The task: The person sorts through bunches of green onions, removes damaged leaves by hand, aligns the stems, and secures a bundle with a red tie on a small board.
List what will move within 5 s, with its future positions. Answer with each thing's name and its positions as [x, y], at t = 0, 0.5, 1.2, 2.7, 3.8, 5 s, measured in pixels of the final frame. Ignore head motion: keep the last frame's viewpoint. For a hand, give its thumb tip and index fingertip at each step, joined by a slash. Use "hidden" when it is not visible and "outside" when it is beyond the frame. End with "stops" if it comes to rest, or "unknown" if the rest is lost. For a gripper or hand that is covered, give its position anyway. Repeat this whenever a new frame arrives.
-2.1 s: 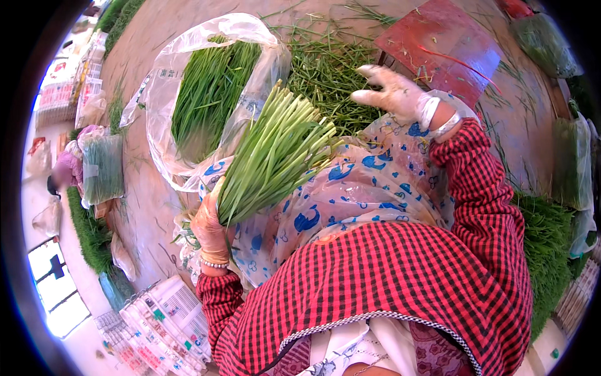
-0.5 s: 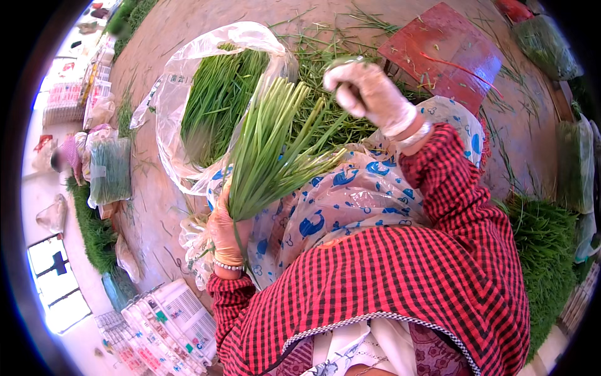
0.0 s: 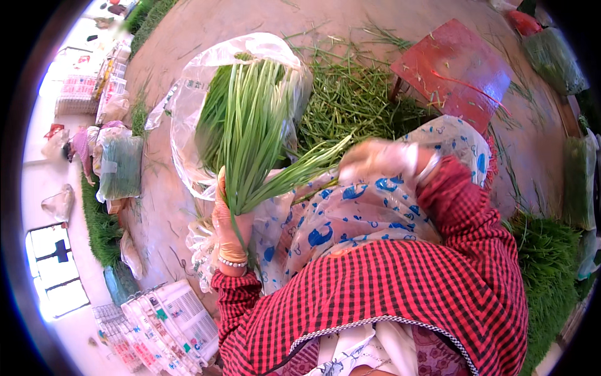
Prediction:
bunch of trimmed green onions: [255, 141] [337, 83] [349, 102] [326, 184] [377, 71] [457, 66]
thin red tie: [471, 88] [471, 88] [471, 88] [471, 88] [471, 88] [439, 85]
left hand: [246, 195]/[226, 167] [329, 160]/[299, 108] [283, 106]/[281, 81] [267, 120]/[290, 89] [299, 52]/[293, 35] [430, 99]/[424, 97]
right hand: [345, 178]/[335, 163] [353, 81]/[321, 82] [352, 108]/[332, 90] [256, 149]/[259, 128] [359, 68]/[348, 56] [443, 69]/[455, 47]

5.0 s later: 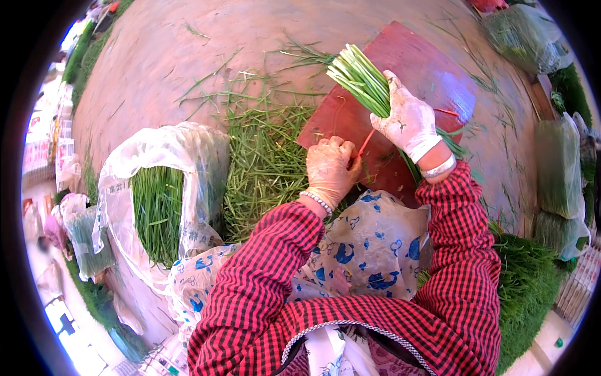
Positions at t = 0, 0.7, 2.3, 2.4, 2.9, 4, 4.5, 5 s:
bunch of trimmed green onions: [394, 105] [376, 134] hidden [247, 150] stops
thick bunch of leafy green onions: hidden hidden hidden hidden hidden hidden [149, 163] [152, 180]
large translucent plastic bag of green onions: [161, 202] [161, 202] [182, 202] [181, 201] [171, 203] [167, 202] [175, 188] [165, 195]
left hand: [359, 158]/[351, 157] [167, 242]/[164, 235] [216, 203]/[179, 181] [214, 200]/[178, 180] [187, 168]/[172, 153] [173, 182]/[140, 174] [159, 165]/[140, 154] [166, 181]/[145, 169]
right hand: [374, 116]/[392, 75] [315, 94]/[320, 52] [192, 150]/[197, 126] [188, 149]/[198, 128] [170, 142]/[181, 126] [143, 169]/[150, 150] [148, 153]/[156, 143] [137, 152]/[146, 138]

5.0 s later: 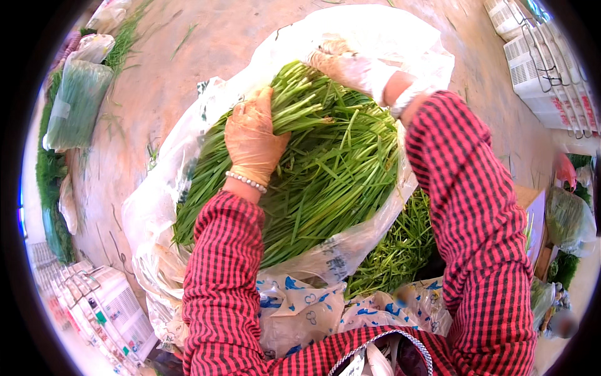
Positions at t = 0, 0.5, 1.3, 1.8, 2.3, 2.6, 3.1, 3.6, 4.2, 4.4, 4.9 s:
thick bunch of leafy green onions: [268, 113] [273, 121] [270, 144] [283, 109] [221, 134] [191, 147] [181, 169] [114, 290] hidden hidden [415, 329]
large translucent plastic bag of green onions: [291, 155] [271, 160] [280, 171] [254, 181] stops
left hand: [281, 129]/[270, 89] [297, 130]/[276, 89] [290, 185]/[267, 134] [302, 138]/[266, 78] [256, 149]/[218, 80] [216, 144]/[196, 117] [153, 177]/[144, 159] [137, 314]/[74, 257] unknown
right hand: [295, 61]/[302, 53] [290, 62]/[299, 58] [364, 93]/[365, 88] [318, 83]/[322, 83] [219, 124]/[217, 96] [235, 146]/[236, 110] [280, 171]/[284, 161] [156, 296]/[87, 227] unknown

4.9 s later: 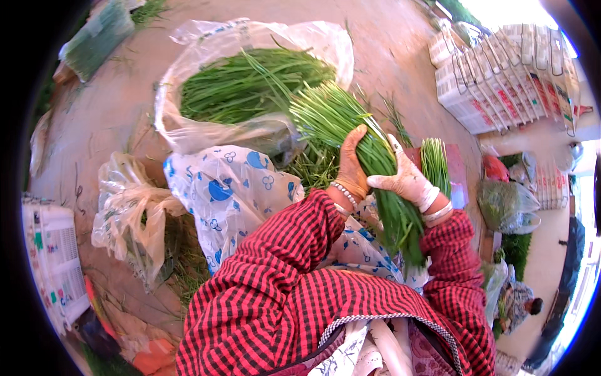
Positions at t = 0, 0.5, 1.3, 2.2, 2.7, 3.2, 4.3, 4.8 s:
thick bunch of leafy green onions: [366, 155] [373, 187] [372, 186] [386, 166] [374, 166] [387, 151] [335, 181] [325, 194]
left hand: [361, 127]/[371, 128] [377, 173]/[392, 180] [400, 195]/[404, 199] [387, 165]/[399, 172] [387, 180]/[390, 182] [367, 202]/[374, 180] [327, 232]/[327, 226] [319, 244]/[318, 235]
right hand: [371, 183]/[388, 135] [377, 199]/[390, 174] [382, 198]/[387, 187] [404, 182]/[408, 172] [392, 201]/[394, 192] [426, 140]/[419, 123] [350, 158]/[352, 141] [384, 175]/[398, 148]

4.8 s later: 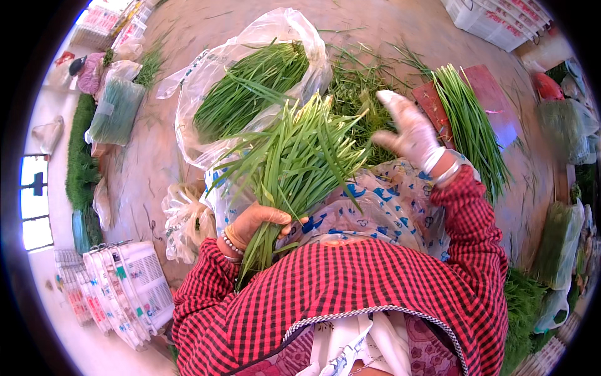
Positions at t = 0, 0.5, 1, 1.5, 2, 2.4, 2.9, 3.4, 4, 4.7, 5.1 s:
thick bunch of leafy green onions: [293, 169] [304, 180] [300, 149] [308, 176] [311, 178] [302, 149] [288, 139] [281, 137] [281, 142] [290, 165] [281, 161]
left hand: [288, 218]/[301, 210] [299, 228]/[310, 209] [274, 205]/[282, 182] [282, 205]/[283, 196] [280, 218]/[288, 192] [262, 180]/[266, 145] [253, 178]/[247, 143] [253, 183]/[241, 148] [241, 181]/[241, 146] [235, 179]/[252, 157] [231, 178]/[249, 155]
right hand: [378, 131]/[384, 95] [350, 101]/[341, 104] [408, 68]/[405, 70] [318, 172]/[308, 129] [338, 126]/[333, 129] [445, 66]/[431, 70] [337, 147]/[346, 120] [344, 140]/[348, 117] [383, 140]/[382, 129] [372, 158]/[372, 171] [357, 131]/[354, 116]

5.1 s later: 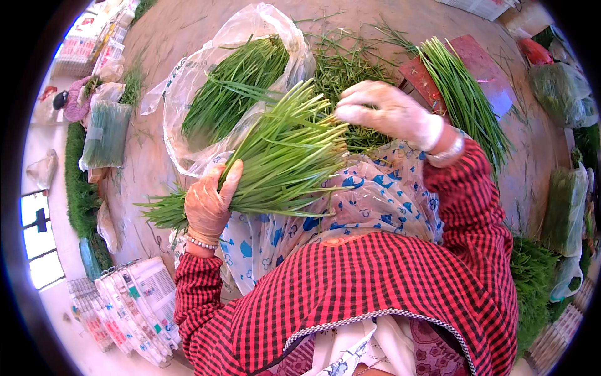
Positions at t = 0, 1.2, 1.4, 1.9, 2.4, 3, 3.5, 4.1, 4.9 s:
thick bunch of leafy green onions: [272, 162] [256, 142] [260, 135] [263, 140] [265, 135] [275, 148] [271, 148] [264, 152] [251, 134]
left hand: [224, 187]/[238, 162] [221, 189]/[210, 165] [227, 185]/[214, 160] [231, 195]/[225, 181] [237, 184]/[224, 158] [238, 184]/[224, 159] [231, 184]/[218, 161] [227, 184]/[214, 160] [233, 187]/[222, 164]
right hand: [346, 121]/[342, 105] [376, 107]/[370, 109] [341, 125]/[333, 114] [389, 102]/[384, 104] [310, 139]/[315, 134] [412, 119]/[402, 124] [378, 90]/[369, 84] [377, 112]/[373, 114] [393, 125]/[386, 118]

